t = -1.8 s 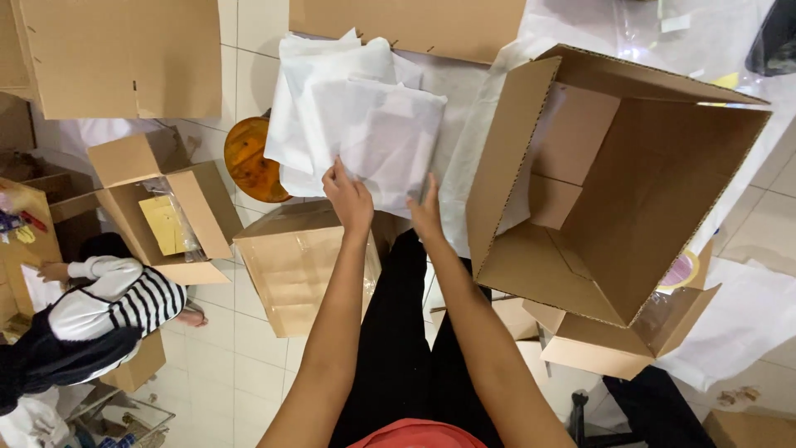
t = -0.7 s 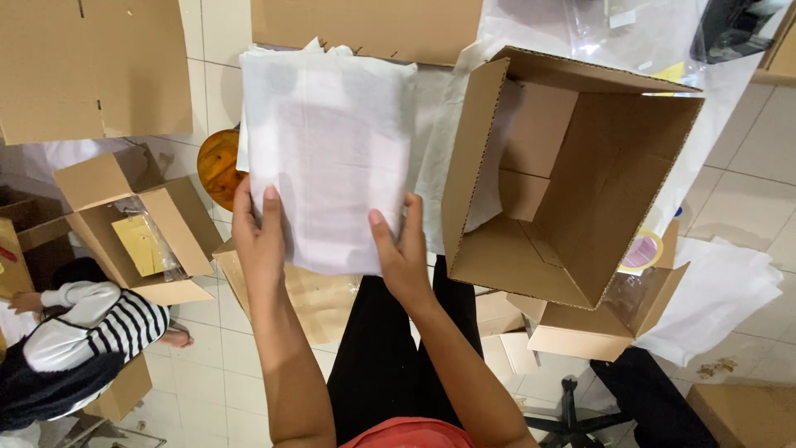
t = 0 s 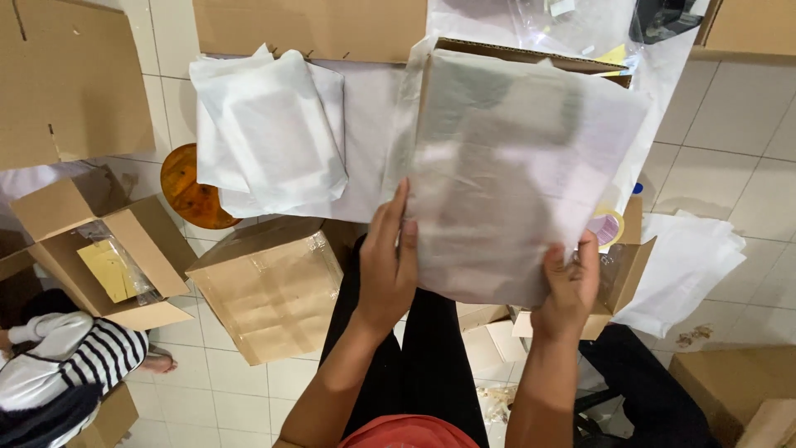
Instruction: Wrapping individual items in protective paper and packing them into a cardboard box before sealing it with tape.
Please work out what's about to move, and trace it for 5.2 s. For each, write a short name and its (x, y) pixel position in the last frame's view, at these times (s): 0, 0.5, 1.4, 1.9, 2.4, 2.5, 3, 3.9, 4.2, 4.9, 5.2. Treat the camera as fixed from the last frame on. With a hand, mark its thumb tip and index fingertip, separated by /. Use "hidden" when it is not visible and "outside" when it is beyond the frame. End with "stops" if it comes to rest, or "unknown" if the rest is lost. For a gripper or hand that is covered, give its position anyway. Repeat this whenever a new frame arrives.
white paper-wrapped flat package: (516, 177) (568, 183) (531, 104) (492, 98) (467, 108) (461, 105) stops
white paper-wrapped flat package: (274, 131) (274, 131) (274, 131) (274, 131) (274, 131) (274, 131) (274, 131) (274, 138) (284, 143) (309, 157) (429, 152)
left hand: (410, 223)/(406, 180) (437, 198)/(421, 154) (418, 137)/(413, 97) (422, 137)/(419, 99) (427, 138)/(419, 101) (430, 138)/(419, 102) (327, 177)/(317, 154) (252, 181)/(238, 172) (249, 184)/(243, 174) (233, 231)/(235, 205) (343, 222)/(336, 188)
right hand: (568, 244)/(568, 225) (598, 243)/(614, 228) (527, 144)/(546, 126) (495, 134)/(521, 106) (461, 132)/(475, 117) (461, 130)/(470, 117) (430, 170)/(420, 154) (329, 169)/(338, 142) (330, 161)/(339, 148) (362, 226)/(389, 179) (477, 231)/(505, 185)

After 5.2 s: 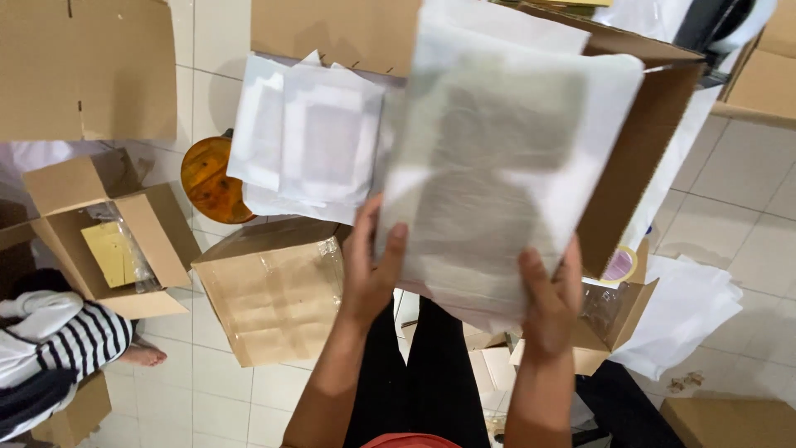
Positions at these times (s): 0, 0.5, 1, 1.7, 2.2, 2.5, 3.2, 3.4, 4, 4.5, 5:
white paper-wrapped flat package: (498, 168) (606, 194) (644, 179) (562, 136) (534, 132) (529, 135) (521, 121) stops
white paper-wrapped flat package: (331, 137) (331, 137) (331, 137) (331, 137) (331, 137) (331, 137) (331, 137) (331, 137) (327, 140) (333, 148) (338, 162)
left hand: (402, 226)/(393, 193) (481, 206)/(495, 175) (466, 217)/(495, 169) (464, 220)/(496, 166) (467, 215)/(496, 166) (464, 217)/(493, 168) (348, 198)/(333, 171) (300, 188)/(278, 164) (293, 167)/(276, 148) (282, 179)/(272, 156) (274, 230)/(250, 192)
right hand: (528, 249)/(554, 208) (628, 251)/(645, 228) (651, 220)/(670, 205) (544, 182)/(568, 163) (505, 181)/(530, 150) (491, 188)/(533, 151) (504, 195)/(510, 163) (367, 225)/(366, 199) (352, 182)/(374, 153) (372, 175)/(378, 169) (406, 223)/(433, 185)

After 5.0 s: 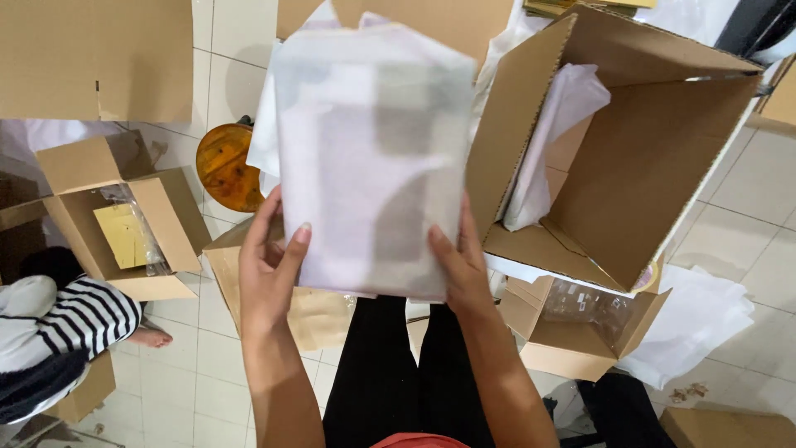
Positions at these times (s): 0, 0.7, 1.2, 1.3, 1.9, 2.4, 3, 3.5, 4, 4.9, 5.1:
white paper-wrapped flat package: (373, 162) (626, 170) (667, 176) (674, 180) (668, 160) (648, 139) (620, 130) (594, 126) (575, 133) stops
white paper-wrapped flat package: (265, 131) (265, 131) (265, 131) (265, 131) (265, 131) (265, 131) (265, 131) (265, 131) (265, 131) (312, 126) (318, 138)
left hand: (305, 227)/(280, 187) (513, 213)/(510, 166) (553, 210)/(549, 160) (561, 211)/(549, 161) (611, 153)/(574, 150) (649, 132)/(620, 145) (615, 139)/(595, 132) (592, 157)/(566, 132) (375, 164)/(383, 141) (266, 138)/(254, 123) (269, 148)/(263, 141)
right hand: (437, 227)/(464, 188) (653, 241)/(681, 207) (686, 242)/(722, 216) (695, 242)/(738, 214) (649, 234)/(713, 197) (598, 216)/(655, 167) (573, 197)/(586, 158) (571, 192)/(569, 163) (498, 235)/(479, 229) (325, 167)/(348, 148) (335, 171)/(355, 157)

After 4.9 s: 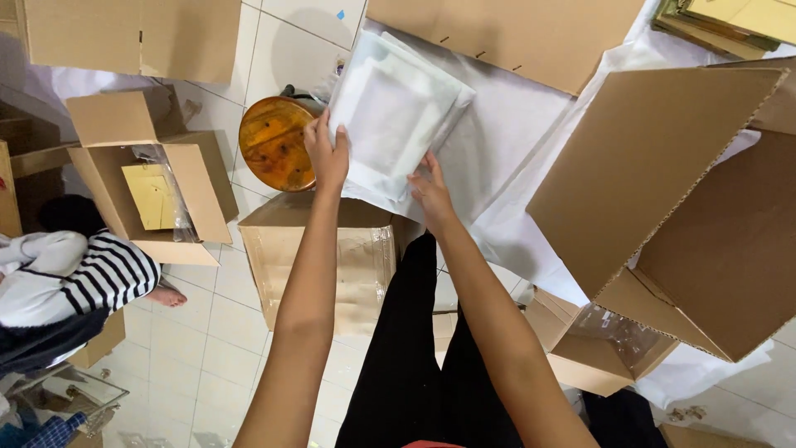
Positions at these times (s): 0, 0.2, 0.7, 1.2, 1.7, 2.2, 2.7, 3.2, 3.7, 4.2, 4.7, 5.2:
white paper-wrapped flat package: (389, 121) (394, 134) (453, 174) (657, 252) outside outside outside outside outside outside outside outside
left hand: (342, 129)/(329, 110) (346, 142)/(338, 132) (387, 196)/(376, 178) (568, 295)/(530, 215) (775, 360)/(772, 282) outside/(781, 254) outside/(786, 237) (733, 248)/(741, 210) (719, 250)/(699, 213) (722, 268)/(780, 249) (671, 259)/(702, 227) (668, 257)/(699, 227)
right hand: (406, 172)/(427, 151) (414, 176)/(431, 160) (483, 212)/(508, 181) (648, 311)/(676, 270) outside outside (763, 325)/outside (699, 292)/(766, 241) (667, 280)/(709, 236) (716, 278)/(748, 243) (702, 304)/(714, 272) (726, 271)/(737, 237)

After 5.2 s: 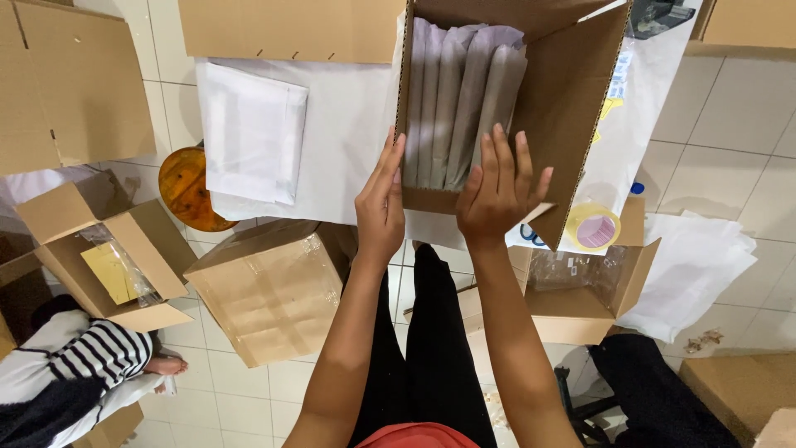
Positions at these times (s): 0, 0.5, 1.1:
right hand: (475, 169)/(482, 137) (466, 136)/(469, 113) (454, 163)/(467, 132)

